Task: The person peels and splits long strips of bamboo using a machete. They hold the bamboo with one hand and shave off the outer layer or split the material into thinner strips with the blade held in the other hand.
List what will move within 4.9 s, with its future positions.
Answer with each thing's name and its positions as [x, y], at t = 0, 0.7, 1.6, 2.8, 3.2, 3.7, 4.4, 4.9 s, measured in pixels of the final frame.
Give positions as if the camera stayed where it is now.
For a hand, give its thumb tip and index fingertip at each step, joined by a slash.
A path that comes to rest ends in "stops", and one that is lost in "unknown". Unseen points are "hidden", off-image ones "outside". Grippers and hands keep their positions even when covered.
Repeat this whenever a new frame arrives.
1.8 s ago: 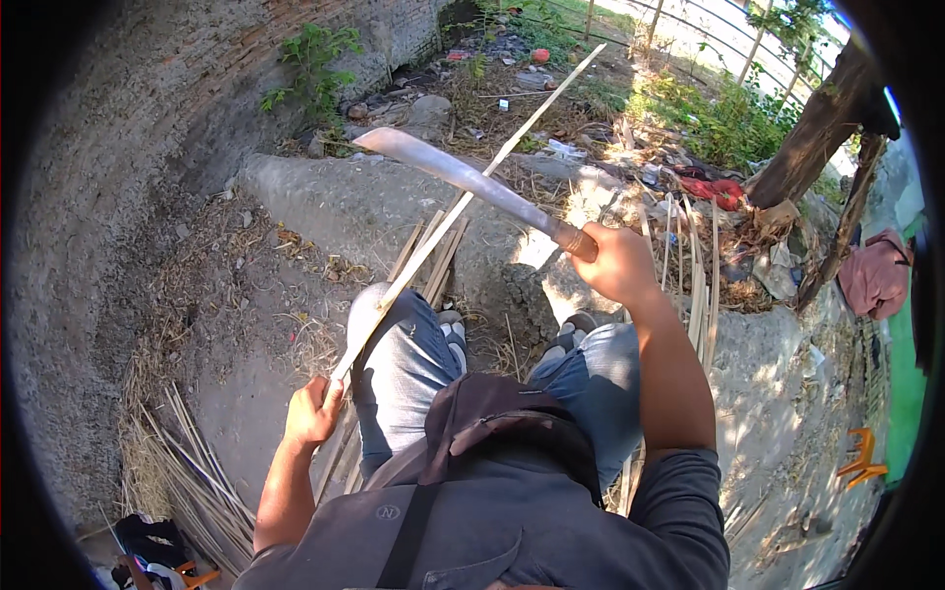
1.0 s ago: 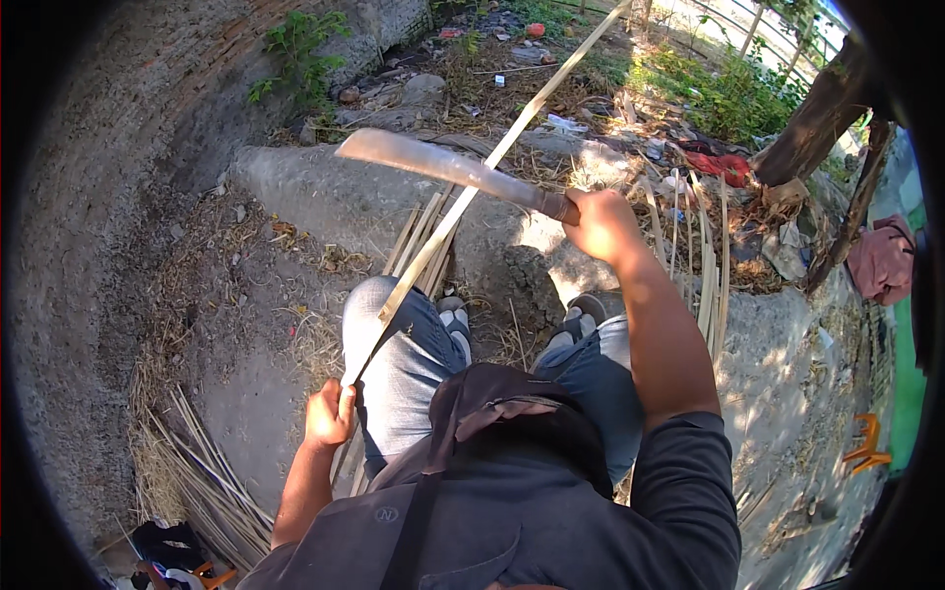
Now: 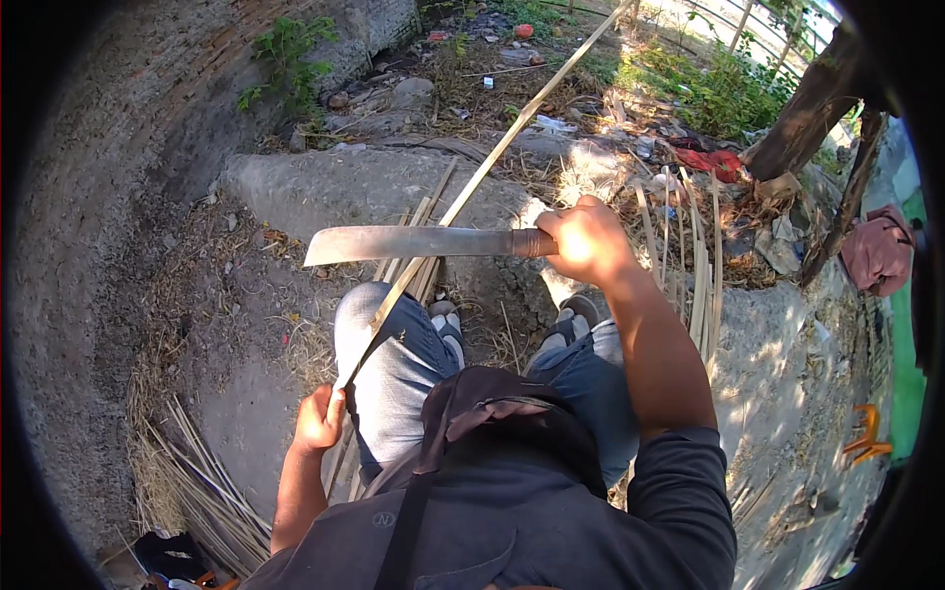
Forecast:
machete with wooden handle: [436, 240] [470, 161] [511, 124] [473, 168] [421, 237] [410, 272] [429, 231] [429, 246]
right hand: [561, 243]/[557, 229] [576, 214]/[579, 208] [587, 204]/[592, 201] [573, 226]/[570, 214] [539, 243]/[538, 232] [534, 255]/[532, 244] [548, 234]/[549, 229] [550, 250]/[548, 237]

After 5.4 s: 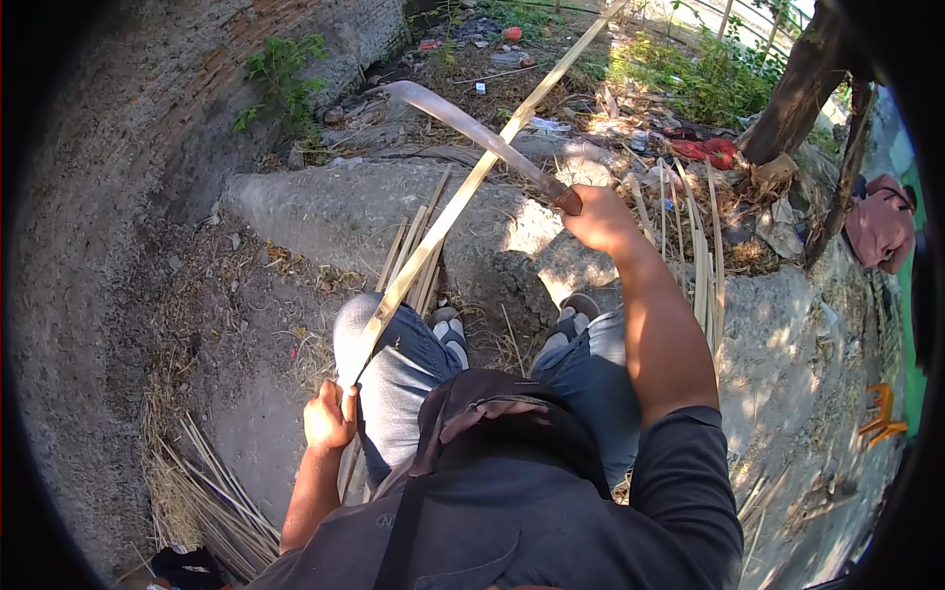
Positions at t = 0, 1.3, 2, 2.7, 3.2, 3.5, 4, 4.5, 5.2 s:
machete with wooden handle: [490, 142] [534, 122] [562, 117] [565, 111] [435, 239] [570, 99] [592, 108] [412, 280] [403, 291]
long pale bamboo strip: [470, 186] [485, 184] [506, 189] [505, 185] [505, 185] [501, 179] [509, 183] [503, 188] [467, 183]
left hand: [356, 384]/[339, 398] [355, 375]/[339, 387] stops
right hand: [569, 214]/[572, 207] [584, 195]/[593, 192] [587, 189]/[593, 184] [583, 197]/[589, 189] [550, 239]/[548, 229] [604, 187]/[611, 182] [598, 194]/[604, 198] [526, 265]/[522, 256] [518, 256]/[513, 254]

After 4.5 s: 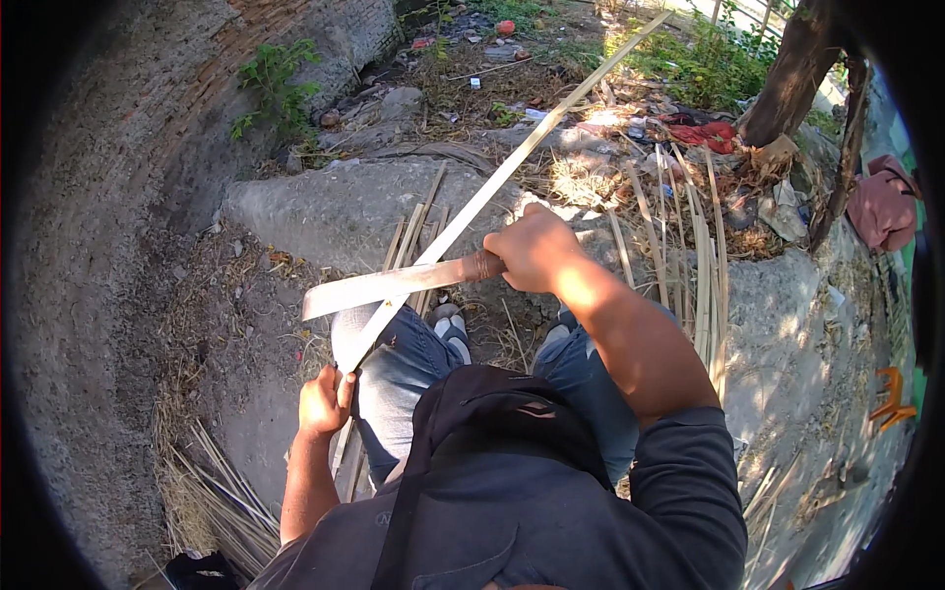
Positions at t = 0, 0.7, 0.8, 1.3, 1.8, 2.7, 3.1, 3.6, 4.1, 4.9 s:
machete with wooden handle: [405, 280] [396, 292] [412, 220] [396, 287] [449, 157] [563, 75] [475, 133] [459, 166] [437, 179] [408, 254]
long pale bamboo strip: [495, 183] [458, 180] [452, 179] [452, 180] [454, 181] [488, 173] [449, 194] [424, 292] [444, 193] [454, 189]
left hand: [354, 373]/[338, 384] [353, 367]/[342, 384] [352, 367]/[342, 385] [351, 365]/[342, 385] [353, 367]/[343, 384] [345, 378]/[331, 394] [348, 437]/[322, 421] [378, 370]/[345, 345] [373, 369]/[350, 378] [370, 386]/[352, 395]
right hand: [519, 259]/[514, 251] [511, 251]/[506, 249] [527, 222]/[528, 219] [510, 258]/[506, 253] [543, 217]/[546, 208] [593, 172]/[606, 172] [578, 186]/[586, 177] [564, 198]/[567, 194] [564, 206]/[570, 195] [530, 239]/[527, 223]

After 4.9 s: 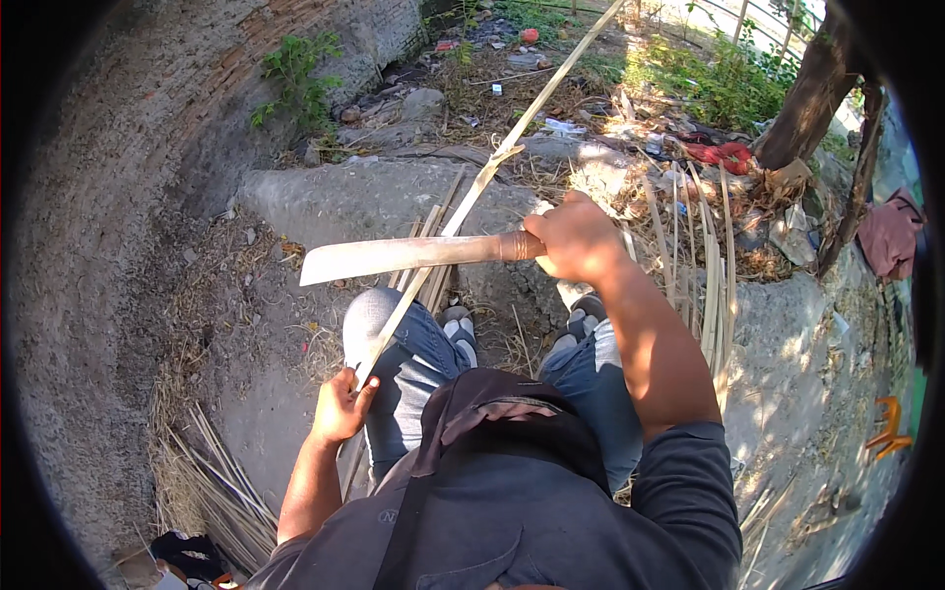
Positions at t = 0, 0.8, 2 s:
machete with wooden handle: [425, 252] [483, 134] [433, 218]
long pale bamboo strip: [474, 192] [475, 198] [436, 188]
left hand: [377, 381]/[359, 389] [363, 401]/[351, 406] [352, 398]/[346, 409]
right hand: [547, 246]/[544, 230] [579, 206]/[585, 198] [561, 220]/[564, 208]

